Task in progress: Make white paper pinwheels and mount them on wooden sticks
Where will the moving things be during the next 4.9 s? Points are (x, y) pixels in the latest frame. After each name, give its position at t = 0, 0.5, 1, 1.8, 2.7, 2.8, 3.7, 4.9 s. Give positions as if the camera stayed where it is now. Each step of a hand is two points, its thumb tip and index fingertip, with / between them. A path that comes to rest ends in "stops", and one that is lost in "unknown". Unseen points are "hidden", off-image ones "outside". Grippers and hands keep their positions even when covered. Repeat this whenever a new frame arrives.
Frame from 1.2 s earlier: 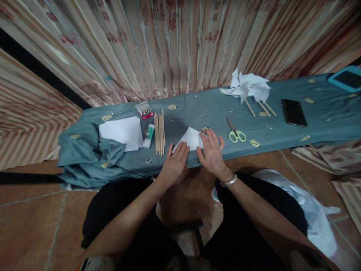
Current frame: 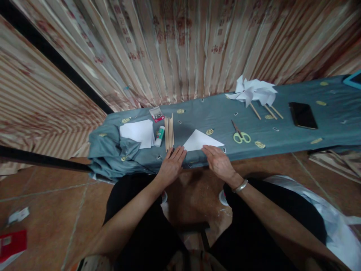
white square paper sheet: (199, 141) (198, 142) (199, 140) (197, 140) (198, 134) (198, 133) (207, 140) (204, 143)
left hand: (181, 166)/(186, 152) (176, 170)/(181, 156) (179, 169)/(182, 155) (189, 152)/(188, 134) (193, 142)/(187, 132) (193, 144)/(191, 135) (192, 146)/(204, 142) (194, 149)/(195, 138)
right hand: (208, 157)/(200, 150) (222, 154)/(218, 147) (222, 148)/(218, 144) (204, 139)/(202, 128) (211, 139)/(207, 139) (212, 138)/(209, 140) (206, 153)/(200, 152) (215, 144)/(213, 140)

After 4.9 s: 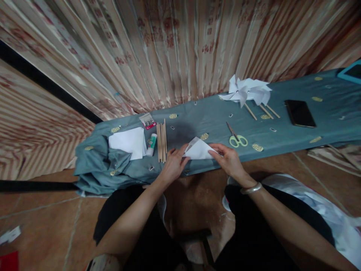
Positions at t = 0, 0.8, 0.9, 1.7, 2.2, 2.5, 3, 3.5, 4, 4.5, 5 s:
left hand: (188, 157)/(189, 145) (201, 171)/(202, 154) (201, 171)/(202, 154) (202, 172)/(202, 155) (202, 172)/(201, 154) (202, 171)/(201, 154) (200, 171)/(201, 154) (198, 170)/(201, 153) (183, 179)/(185, 161) stops
right hand: (210, 151)/(208, 147) (208, 148)/(208, 142) (209, 148)/(208, 142) (208, 147)/(209, 141) (203, 154)/(208, 142) (203, 155)/(208, 142) (225, 155)/(226, 143) (209, 167)/(202, 156) (213, 169)/(204, 157) (227, 162)/(223, 150) (207, 149)/(206, 146)

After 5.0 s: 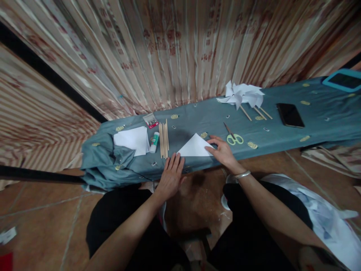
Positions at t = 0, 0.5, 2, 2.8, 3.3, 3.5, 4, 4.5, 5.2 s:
white square paper sheet: (196, 147) (190, 133) (189, 126) (168, 114) (168, 116) (172, 117) stops
scissors with light green handles: (232, 136) (232, 136) (231, 135) (204, 147) (197, 157) stops
left hand: (183, 176)/(184, 159) (172, 144)/(174, 142) (176, 128)/(175, 128) (157, 120)/(155, 120) (158, 122)/(156, 123) (162, 122)/(160, 123) (164, 123)/(162, 123) stops
right hand: (206, 146)/(205, 144) (203, 143)/(203, 143) (228, 139)/(233, 139) (208, 148)/(201, 148) (199, 162)/(188, 157) (197, 161)/(188, 157) (197, 161)/(189, 155) stops

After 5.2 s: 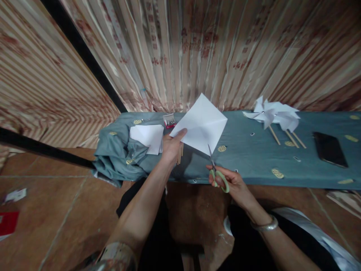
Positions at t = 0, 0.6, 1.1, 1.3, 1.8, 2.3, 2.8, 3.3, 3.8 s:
white square paper sheet: (201, 125) (203, 127) (204, 127) (206, 129) (208, 131) (210, 133) stops
left hand: (190, 129)/(186, 128) (191, 130)/(187, 129) (192, 132)/(189, 130) (193, 132)/(190, 131) (194, 134)/(192, 132) (196, 135)/(193, 133) stops

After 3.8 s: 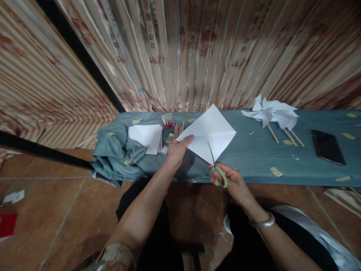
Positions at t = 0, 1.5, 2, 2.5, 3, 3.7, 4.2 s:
white square paper sheet: (210, 135) (215, 150) (215, 140) (203, 135) (191, 128) (197, 130) (197, 130)
scissors with light green handles: (215, 166) (244, 152) (237, 147) (223, 149) (205, 174) (205, 171) (205, 171)
left hand: (196, 136)/(193, 135) (201, 139)/(202, 143) (223, 157)/(219, 153) (207, 145)/(200, 138) (196, 138)/(190, 135) (199, 141)/(192, 137) (198, 140)/(191, 138)
right hand: (212, 171)/(208, 170) (229, 160)/(233, 153) (223, 151)/(230, 146) (210, 156)/(213, 151) (200, 179)/(197, 175) (200, 176)/(197, 174) (199, 176)/(197, 173)

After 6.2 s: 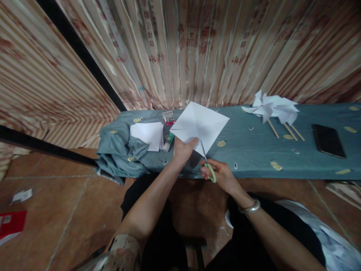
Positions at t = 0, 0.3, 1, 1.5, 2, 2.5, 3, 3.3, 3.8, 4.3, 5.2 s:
white square paper sheet: (200, 128) (202, 130) (205, 131) (206, 132) (205, 133) (204, 133) (194, 127) (195, 130) (214, 150) (219, 144) (212, 131)
scissors with light green handles: (206, 162) (207, 162) (209, 161) (210, 160) (210, 159) (209, 160) (210, 166) (235, 158) (244, 145) (247, 145) (238, 140)
left hand: (198, 139)/(193, 136) (200, 141)/(196, 136) (201, 142)/(198, 137) (203, 144)/(199, 139) (204, 144)/(200, 140) (203, 144)/(199, 140) (194, 137)/(189, 134) (194, 141)/(188, 135) (203, 159)/(203, 154) (208, 149)/(205, 152) (207, 134)/(203, 129)
right hand: (200, 170)/(200, 166) (201, 169)/(200, 165) (200, 168)/(201, 163) (201, 166)/(203, 167) (201, 166)/(202, 165) (201, 166)/(202, 166) (206, 175)/(204, 172) (235, 161)/(223, 160) (232, 152)/(234, 148) (233, 150)/(237, 145) (226, 142)/(228, 141)

